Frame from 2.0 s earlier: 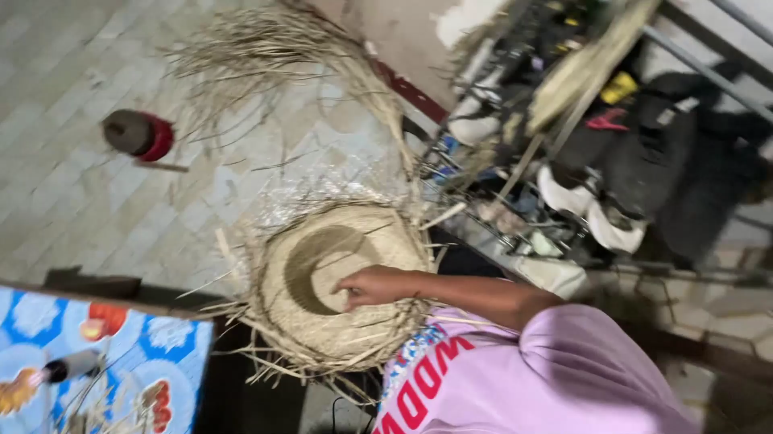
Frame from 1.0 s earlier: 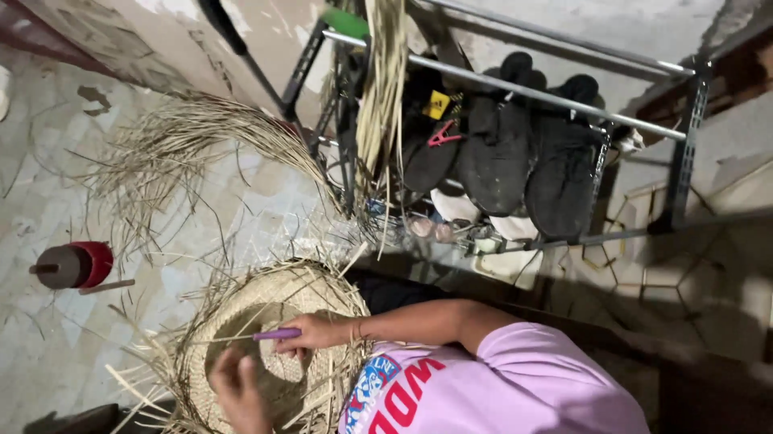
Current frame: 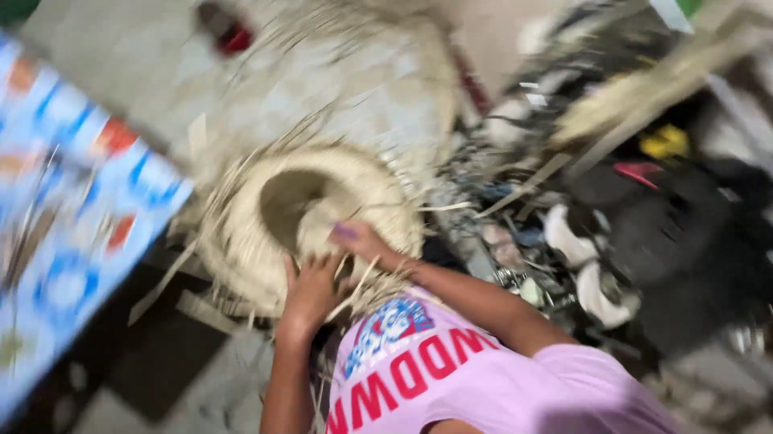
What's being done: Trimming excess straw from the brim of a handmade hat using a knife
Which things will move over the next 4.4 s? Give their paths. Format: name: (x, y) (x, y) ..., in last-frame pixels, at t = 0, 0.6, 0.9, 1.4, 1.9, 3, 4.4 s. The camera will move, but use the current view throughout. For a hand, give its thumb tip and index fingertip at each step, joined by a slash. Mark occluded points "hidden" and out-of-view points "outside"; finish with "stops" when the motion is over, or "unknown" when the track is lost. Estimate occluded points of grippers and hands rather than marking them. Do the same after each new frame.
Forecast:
woven straw hat: (312, 227) (342, 224) (339, 212) (332, 214) (335, 214) (328, 209) (326, 214)
knife with purple handle: (336, 227) (337, 214) (329, 203) (329, 202) (418, 268) (337, 195) (319, 295)
left hand: (346, 284)/(340, 257) (193, 326)/(165, 319) (255, 332)/(258, 326) (322, 292)/(311, 281) (320, 279)/(310, 265) (330, 288)/(309, 279) (274, 281)/(276, 276)
right hand: (331, 242)/(333, 233) (352, 248)/(349, 240) (342, 245)/(339, 237) (346, 245)/(343, 234) (397, 339)/(360, 322) (336, 229)/(330, 223) (337, 305)/(327, 295)

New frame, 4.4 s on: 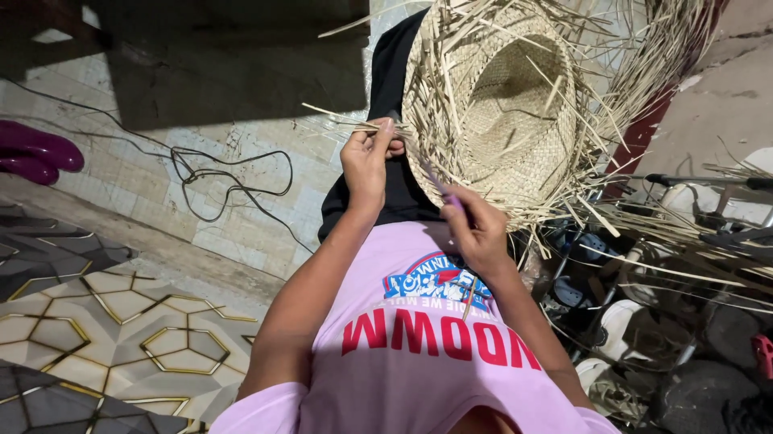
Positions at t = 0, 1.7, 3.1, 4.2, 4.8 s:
woven straw hat: (495, 111) (552, 116) (543, 63) (536, 66) (530, 70)
knife with purple handle: (435, 181) (577, 148) (544, 92) hidden (550, 109)
left hand: (389, 125)/(387, 121) (492, 156)/(491, 154) (425, 94)/(427, 85) (365, 113)/(365, 76) (429, 128)/(417, 102)
right hand: (444, 205)/(441, 187) (577, 204)/(588, 186) (544, 107)/(539, 97) (636, 266)/(669, 229) (548, 147)/(559, 115)

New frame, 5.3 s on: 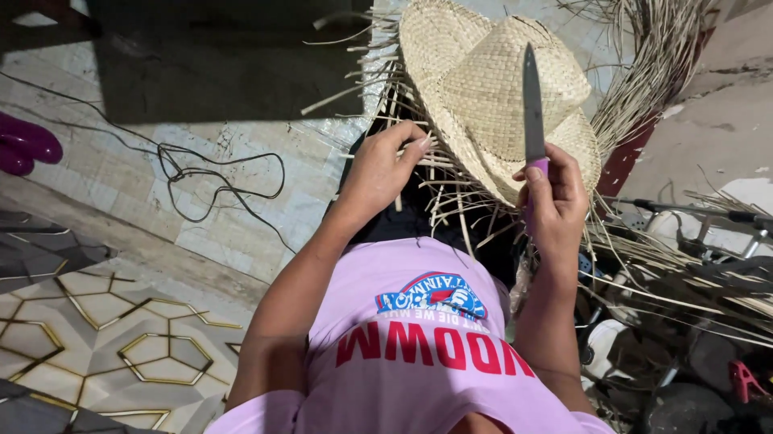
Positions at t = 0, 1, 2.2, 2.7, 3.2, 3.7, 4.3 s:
woven straw hat: (502, 101) (509, 97) (510, 99) (508, 97) (518, 101) (526, 102) (521, 107)
knife with purple handle: (534, 135) (448, 170) (437, 183) (425, 177) (466, 159) (461, 181) (444, 190)
left hand: (427, 147)/(429, 147) (425, 168)/(427, 168) (414, 181)/(411, 185) (416, 181)/(411, 186) (439, 184)/(438, 183) (438, 184)/(434, 185) (425, 186)/(420, 189)
right hand: (535, 169)/(544, 144) (479, 204)/(468, 199) (462, 216)/(448, 200) (448, 211)/(433, 188) (488, 204)/(489, 180) (490, 217)/(483, 202) (469, 219)/(458, 205)

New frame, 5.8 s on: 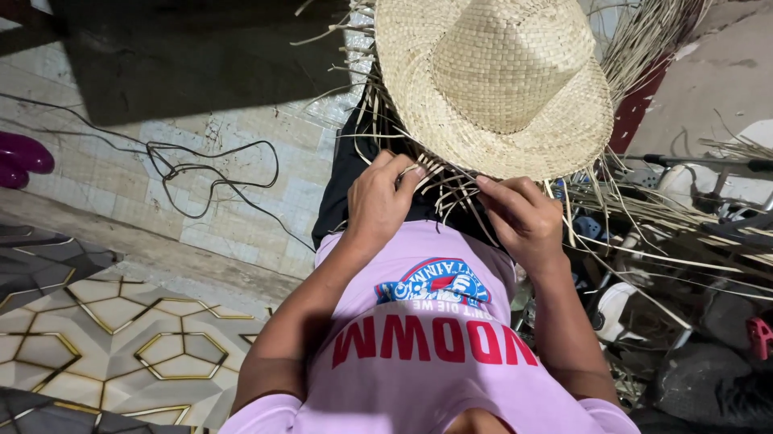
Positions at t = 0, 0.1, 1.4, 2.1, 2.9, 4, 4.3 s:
knife with purple handle: (452, 166) (451, 166) (441, 177) (434, 185) (434, 189) (474, 133) (486, 107)
left hand: (420, 172)/(416, 179) (418, 173)/(416, 181) (419, 179)/(418, 194) (409, 185)/(416, 196) (410, 190)/(416, 196) (405, 171)/(413, 175) (403, 164)/(416, 170)
right hand: (485, 192)/(480, 181) (485, 194)/(478, 184) (482, 200)/(466, 194) (465, 206)/(451, 197) (454, 227)/(444, 199) (472, 178)/(485, 144) (488, 163)/(505, 134)

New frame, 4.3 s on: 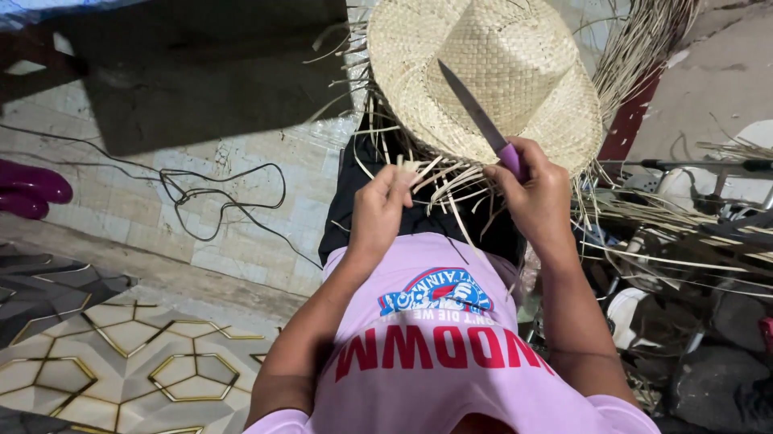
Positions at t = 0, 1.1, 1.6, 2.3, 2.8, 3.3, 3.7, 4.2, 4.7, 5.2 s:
woven straw hat: (486, 80) (486, 80) (484, 81) (486, 80) (501, 81) (501, 80) (495, 83) stops
knife with purple handle: (481, 118) (477, 109) (468, 115) (473, 116) (422, 146) (405, 150) (394, 155) (363, 160) (364, 160) (370, 165)
small bunch of straw clippings: (408, 169) hidden (405, 173) (373, 136) (361, 138) (351, 140) (333, 147) (332, 153) (334, 155) (345, 154)
left hand: (403, 175)/(415, 181) (421, 147)/(421, 152) (429, 171)/(403, 185) (406, 132)/(398, 134) (385, 150)/(367, 149) (361, 145)/(356, 148) (353, 151)/(351, 156) (351, 155)/(349, 157) stops
right hand: (486, 171)/(500, 143) (477, 168)/(491, 147) (469, 173)/(482, 153) (470, 178)/(483, 160) (428, 192)/(433, 181) (431, 190)/(428, 166) (424, 197)/(414, 168) (398, 214)/(384, 180) stops

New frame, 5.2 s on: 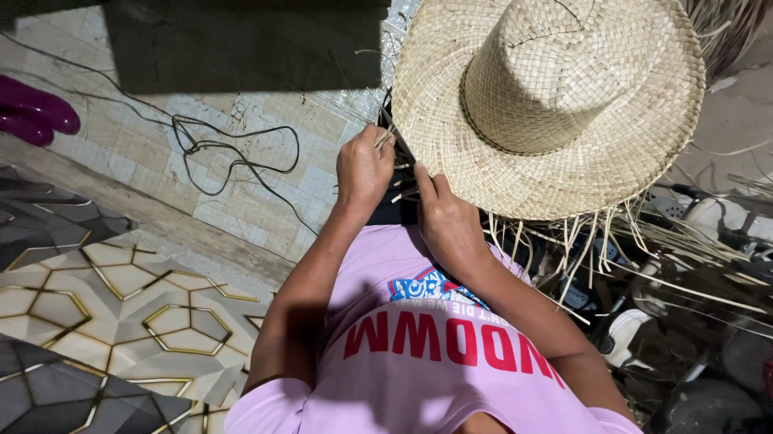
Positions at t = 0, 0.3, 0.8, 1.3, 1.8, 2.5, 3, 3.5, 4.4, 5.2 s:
woven straw hat: (547, 87) (543, 88) (542, 87) (543, 83) (554, 98) (523, 75) (539, 72) (553, 84) (541, 97) (542, 103)
knife with purple handle: (406, 152) (404, 149) (406, 146) (453, 157) (529, 128) (584, 78) (587, 89) (538, 113) (475, 167) (454, 183)
small bunch of straw clippings: (383, 137) (382, 139) (383, 138) (322, 91) (320, 35) outside outside hidden hidden hidden
left hand: (389, 143)/(389, 143) (387, 143)/(387, 140) (384, 143)/(386, 137) (338, 94)/(338, 101) outside outside (490, 44)/(481, 77) (494, 138)/(471, 146) (446, 154)/(439, 167) (428, 166)/(426, 182)
right hand: (430, 203)/(419, 164) (430, 199)/(420, 163) (432, 196)/(420, 159) (453, 188)/(466, 158) (517, 184)/(528, 177) (555, 150)/(572, 142) (549, 160)/(568, 149) (514, 181)/(532, 165) (497, 214)/(496, 193) (481, 224)/(467, 200)

